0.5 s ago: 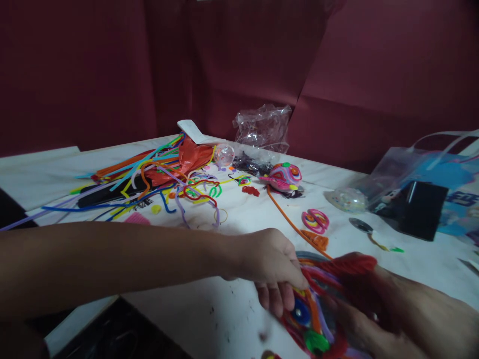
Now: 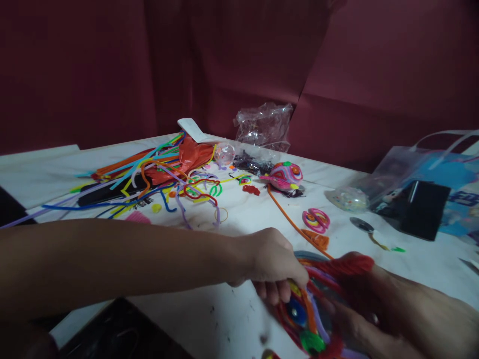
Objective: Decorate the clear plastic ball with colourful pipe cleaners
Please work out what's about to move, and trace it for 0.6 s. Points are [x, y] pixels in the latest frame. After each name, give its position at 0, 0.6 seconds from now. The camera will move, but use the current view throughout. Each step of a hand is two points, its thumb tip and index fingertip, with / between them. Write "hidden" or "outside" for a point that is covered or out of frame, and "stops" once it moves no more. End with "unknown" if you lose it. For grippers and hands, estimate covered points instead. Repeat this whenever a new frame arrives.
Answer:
right hand: [328, 295]/[339, 296] [326, 278]/[338, 278]

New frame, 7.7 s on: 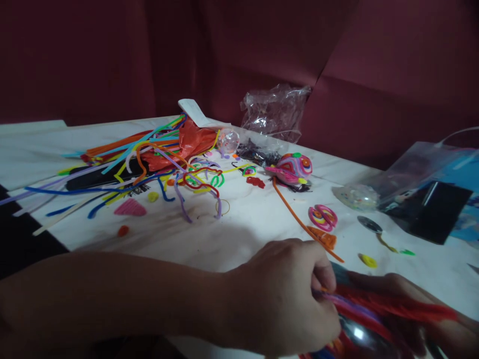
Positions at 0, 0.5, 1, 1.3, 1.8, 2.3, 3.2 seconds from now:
clear plastic ball decorated with colourful pipe cleaners and a red fin: [352, 334] [354, 335] [351, 329] [358, 332] [354, 331] [359, 331] [344, 310]
left hand: [327, 311]/[330, 297] [320, 303]/[331, 299] [315, 289]/[330, 297] [304, 287]/[334, 293] [332, 300]/[364, 314] [320, 288]/[362, 307] [296, 263]/[328, 276]

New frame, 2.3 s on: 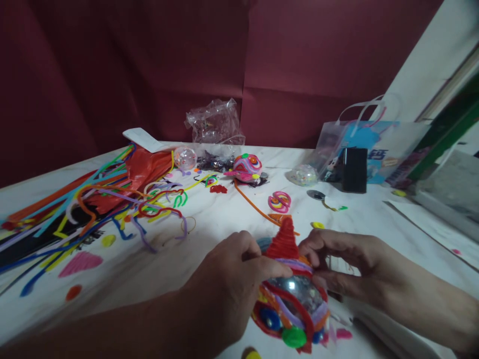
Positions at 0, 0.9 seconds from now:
clear plastic ball decorated with colourful pipe cleaners and a red fin: [290, 296] [277, 284]
left hand: [255, 274]/[288, 275] [240, 259]/[265, 260]
right hand: [310, 272]/[300, 269] [293, 256]/[295, 259]

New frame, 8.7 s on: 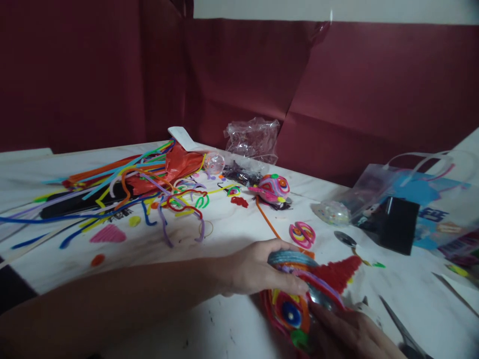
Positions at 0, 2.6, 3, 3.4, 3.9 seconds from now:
clear plastic ball decorated with colourful pipe cleaners and a red fin: [303, 297] [297, 285] stops
left hand: [314, 296]/[311, 263] [297, 266]/[292, 249] [296, 264]/[288, 246] [295, 264]/[288, 246] [296, 267]/[291, 249]

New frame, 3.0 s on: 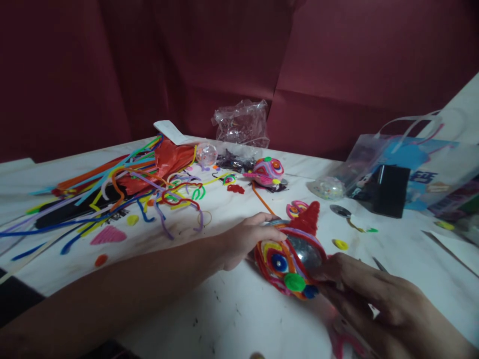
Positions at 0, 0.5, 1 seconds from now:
right hand: [334, 280]/[309, 277] [340, 282]/[304, 271] [340, 292]/[308, 280]

